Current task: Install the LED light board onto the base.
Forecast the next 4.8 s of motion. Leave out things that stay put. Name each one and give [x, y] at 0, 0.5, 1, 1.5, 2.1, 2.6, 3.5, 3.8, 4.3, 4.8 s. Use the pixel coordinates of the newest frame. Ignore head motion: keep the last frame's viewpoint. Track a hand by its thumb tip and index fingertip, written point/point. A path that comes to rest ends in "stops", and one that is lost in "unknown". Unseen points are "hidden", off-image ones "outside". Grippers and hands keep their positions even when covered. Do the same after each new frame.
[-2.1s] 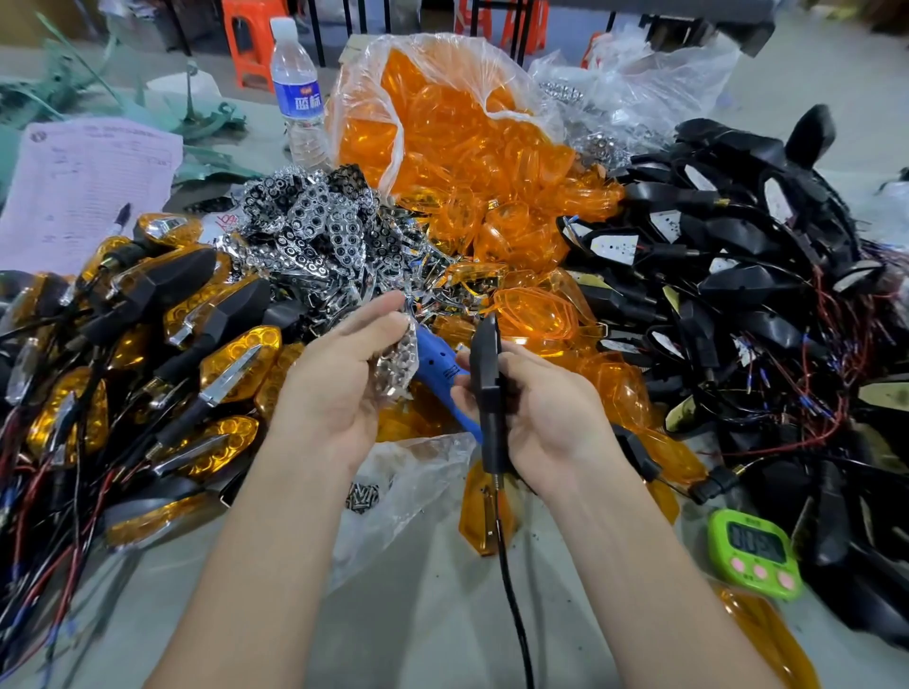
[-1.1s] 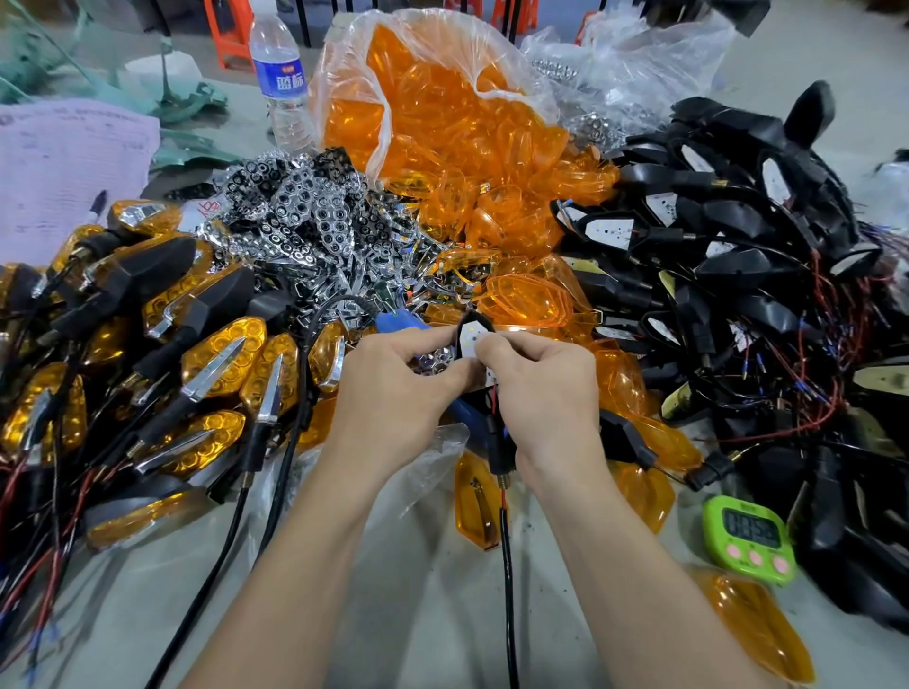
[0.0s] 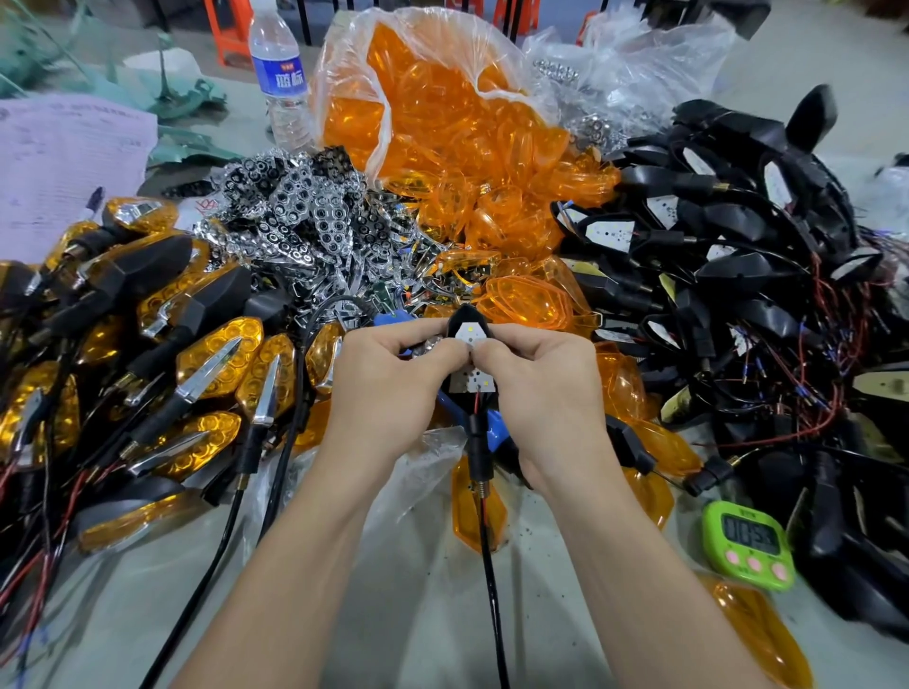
black lamp base with cable: [470, 349] [459, 343] [463, 344] [468, 347] [469, 348] [479, 369] [482, 368] [500, 358] [507, 355] [495, 356]
chrome LED reflector board: [423, 348] [407, 342] [410, 343] [418, 344] [422, 346] [462, 359] [484, 339] [512, 322] [520, 314] [505, 315]
left hand: [465, 339]/[476, 317] [451, 328]/[453, 299] [453, 324]/[455, 300] [455, 334]/[461, 324] [460, 329]/[470, 309] [456, 340]/[476, 295] [482, 369]/[486, 320] [502, 439]/[497, 422] [497, 398]/[498, 379] [485, 404]/[493, 395]
right hand: [472, 340]/[451, 326] [462, 349]/[439, 319] [463, 340]/[444, 317] [469, 339]/[457, 311] [473, 340]/[468, 314] [471, 336]/[470, 319] [481, 365]/[487, 319] [501, 341]/[520, 299] [508, 331]/[530, 291] [498, 338]/[517, 287]

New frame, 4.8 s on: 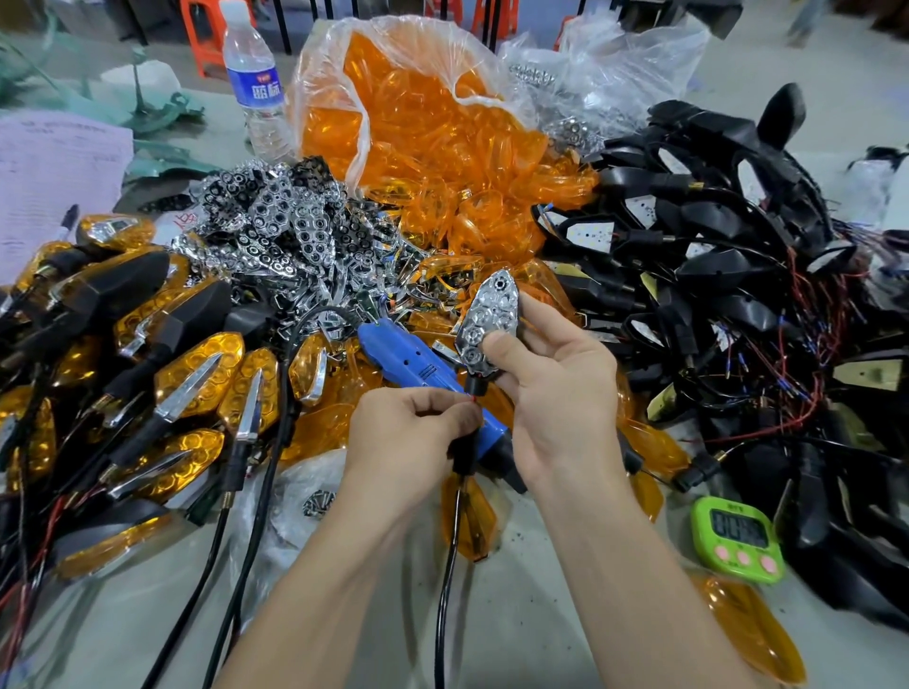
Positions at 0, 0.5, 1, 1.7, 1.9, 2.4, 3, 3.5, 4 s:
black lamp base with cable: [479, 362] [468, 366] [469, 364] [480, 357] [478, 358] [454, 368] [446, 367] [438, 362] [421, 376]
chrome LED reflector board: [487, 321] [474, 326] [476, 322] [489, 312] [485, 315] [454, 351] [446, 353] [435, 351] [420, 362]
left hand: [471, 410]/[478, 401] [462, 404]/[469, 397] [461, 406]/[464, 399] [475, 401]/[464, 366] [466, 343]/[467, 325] [444, 306]/[470, 296] [431, 294]/[457, 283] [427, 304]/[448, 293] [420, 319]/[448, 312]
right hand: [480, 344]/[497, 292] [472, 349]/[481, 298] [471, 346]/[487, 296] [482, 332]/[503, 287] [475, 340]/[491, 291] [447, 374]/[451, 312] [445, 352]/[443, 311] [434, 348]/[435, 303] [422, 347]/[418, 313]

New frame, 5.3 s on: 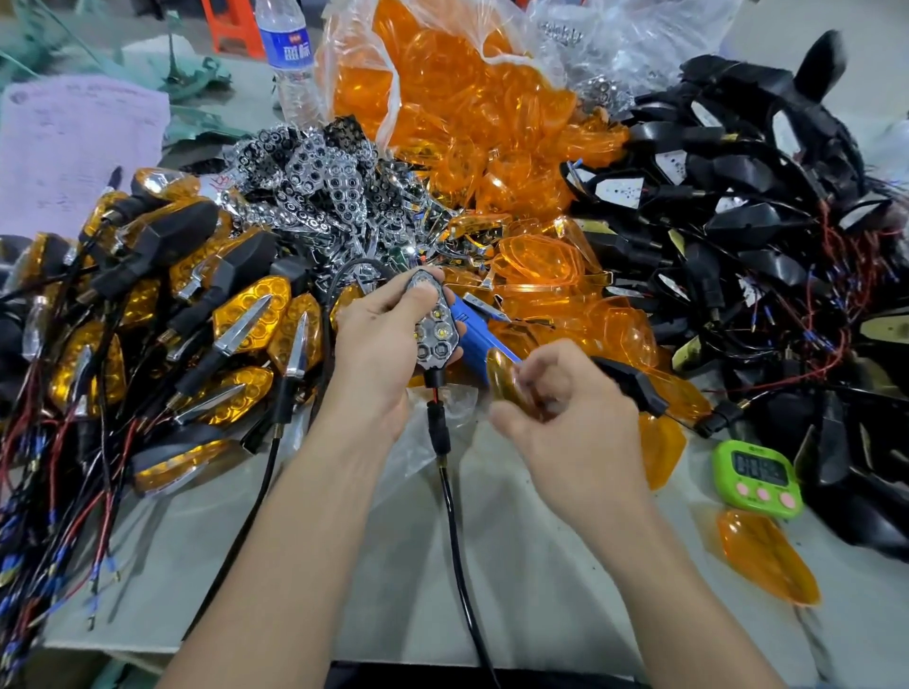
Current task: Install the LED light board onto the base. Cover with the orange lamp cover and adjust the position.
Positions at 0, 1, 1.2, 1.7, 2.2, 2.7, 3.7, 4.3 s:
black lamp base with cable: [433, 344] [428, 337] [438, 332] [449, 337] [428, 334] [418, 328] [467, 321] [498, 290]
chrome LED reflector board: [433, 324] [418, 307] [429, 307] [437, 313] hidden hidden hidden hidden
orange lamp cover with chrome strip: [513, 386] [442, 314] [457, 306] [468, 309] [454, 312] [449, 315] [464, 299] [488, 307]
left hand: [427, 290]/[448, 280] [435, 277]/[447, 267] [418, 269]/[454, 251] [435, 290]/[463, 267] [444, 278]/[462, 269] [428, 284]/[453, 265] [462, 280]/[472, 260] [467, 285]/[484, 264]
right hand: [490, 410]/[519, 384] [424, 349]/[454, 281] [435, 339]/[468, 272] [442, 353]/[478, 281] [434, 356]/[461, 276] [435, 358]/[456, 275] [458, 325]/[476, 270] [481, 327]/[494, 271]

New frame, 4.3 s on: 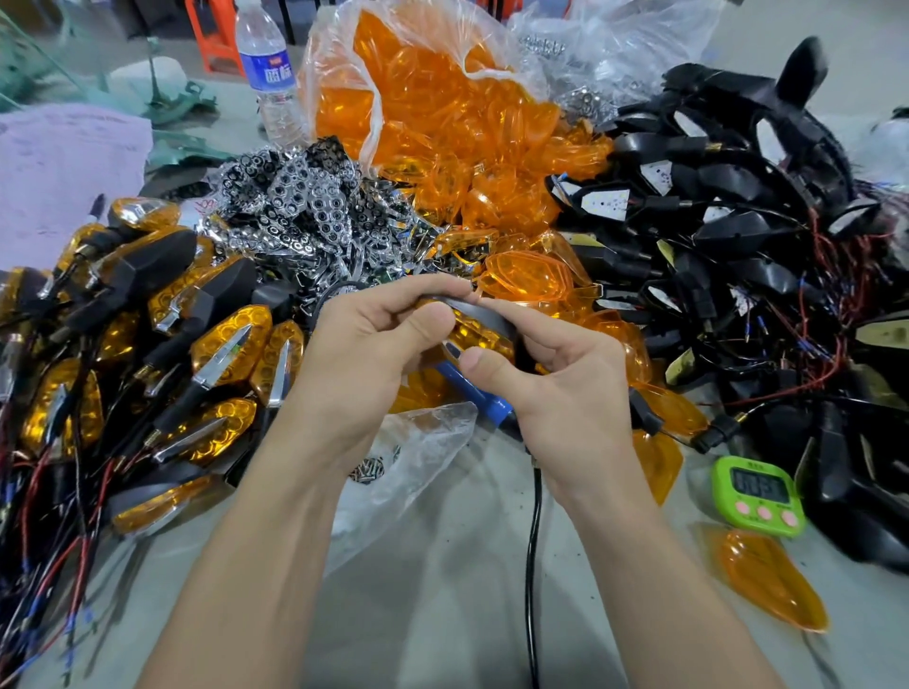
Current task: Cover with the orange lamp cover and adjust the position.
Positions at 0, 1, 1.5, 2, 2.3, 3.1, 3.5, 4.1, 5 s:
black lamp base with cable: [480, 317] [475, 324] [504, 318] [514, 307] [550, 282] [496, 307] [495, 307] [466, 311] [486, 305]
orange lamp cover with chrome strip: [470, 335] [458, 349] [501, 296] [533, 321] [576, 302] [495, 341] [493, 342] [476, 347] [472, 325]
left hand: [448, 312]/[466, 290] [434, 304]/[453, 300] [511, 343]/[486, 290] [517, 360]/[527, 280] [540, 329]/[526, 322] [491, 314]/[524, 292] [484, 318]/[517, 305] [478, 321]/[497, 309] [433, 290]/[486, 298]
right hand: [464, 356]/[474, 298] [465, 363]/[461, 310] [503, 322]/[504, 291] [516, 370]/[514, 287] [555, 322]/[546, 301] [473, 363]/[482, 301] [466, 366]/[485, 290] [454, 375]/[468, 299] [469, 355]/[491, 310]

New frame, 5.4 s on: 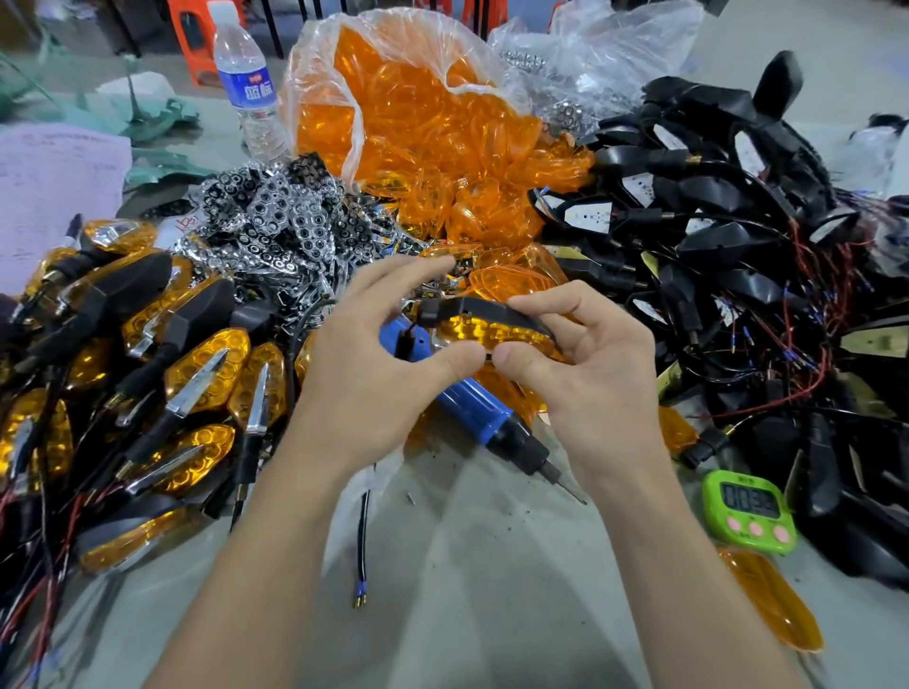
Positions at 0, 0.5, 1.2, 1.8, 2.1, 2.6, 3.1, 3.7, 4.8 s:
black lamp base with cable: [483, 311] [474, 320] [484, 310] [476, 328] [472, 332] [479, 380] [480, 406] [476, 370] [477, 399]
orange lamp cover with chrome strip: [490, 338] [477, 343] [497, 327] [508, 327] [503, 329] [481, 390] [479, 395] [474, 381] [446, 358]
left hand: [482, 349]/[471, 274] [483, 332]/[494, 296] [500, 331]/[500, 264] [515, 355]/[490, 288] [515, 356]/[495, 290] [477, 296]/[519, 298] [469, 333]/[482, 366] [472, 315]/[513, 300] [480, 346]/[494, 343]
right hand: [490, 355]/[510, 310] [503, 328]/[497, 296] [509, 345]/[509, 283] [513, 323]/[473, 292] [509, 319]/[469, 290] [471, 330]/[446, 337] [442, 326]/[412, 336] [467, 347]/[442, 340] [452, 370]/[428, 361]

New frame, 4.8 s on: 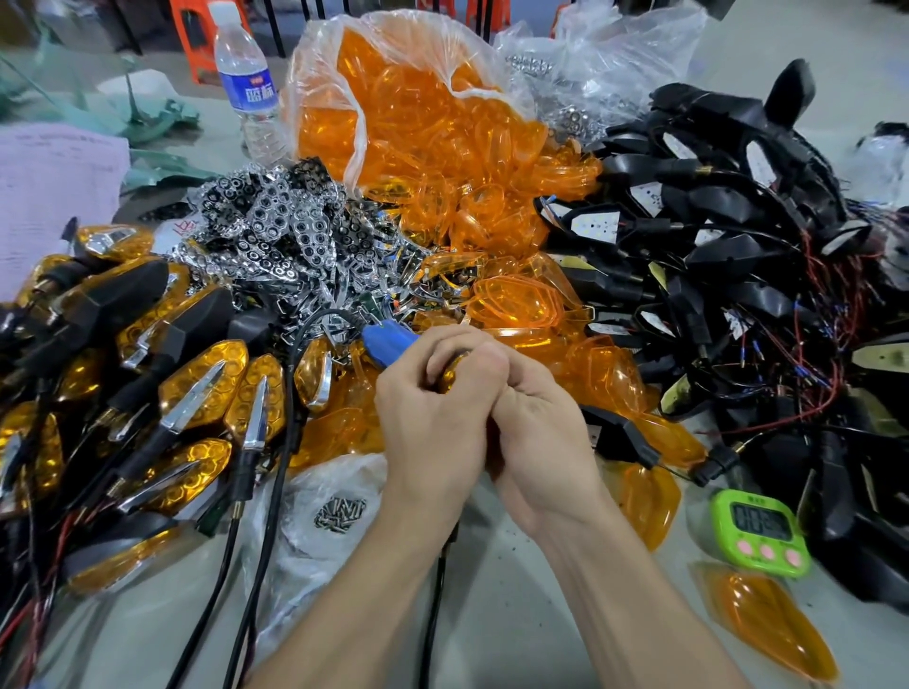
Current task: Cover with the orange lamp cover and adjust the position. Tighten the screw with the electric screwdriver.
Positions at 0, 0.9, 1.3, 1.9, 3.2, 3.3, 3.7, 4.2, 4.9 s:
black lamp base with cable: [483, 419] [310, 372] [245, 399] [283, 402] [389, 383] [380, 380] [288, 341] [254, 354] [380, 422]
orange lamp cover with chrome strip: [452, 376] [329, 401] hidden hidden hidden hidden hidden hidden hidden
blue electric screwdriver: [398, 351] [398, 351] [398, 351] [398, 351] [398, 351] [398, 351] [437, 397] [579, 232] [626, 298]
small dark screw: hidden hidden hidden hidden [402, 361] [391, 357] [295, 314] hidden hidden
left hand: [487, 364]/[501, 361] [304, 344]/[336, 352] [244, 371]/[274, 390] [325, 434]/[327, 409] [412, 402]/[429, 390] [402, 396]/[419, 383] [320, 353]/[341, 344] [285, 360]/[304, 359] [419, 438]/[420, 447]
right hand: [457, 387]/[433, 381] [392, 399]/[366, 417] [342, 481]/[357, 481] [351, 494]/[352, 497] [446, 361]/[461, 368] [459, 406]/[477, 381] [462, 429]/[466, 349] [499, 322]/[552, 253] [544, 290]/[570, 250]

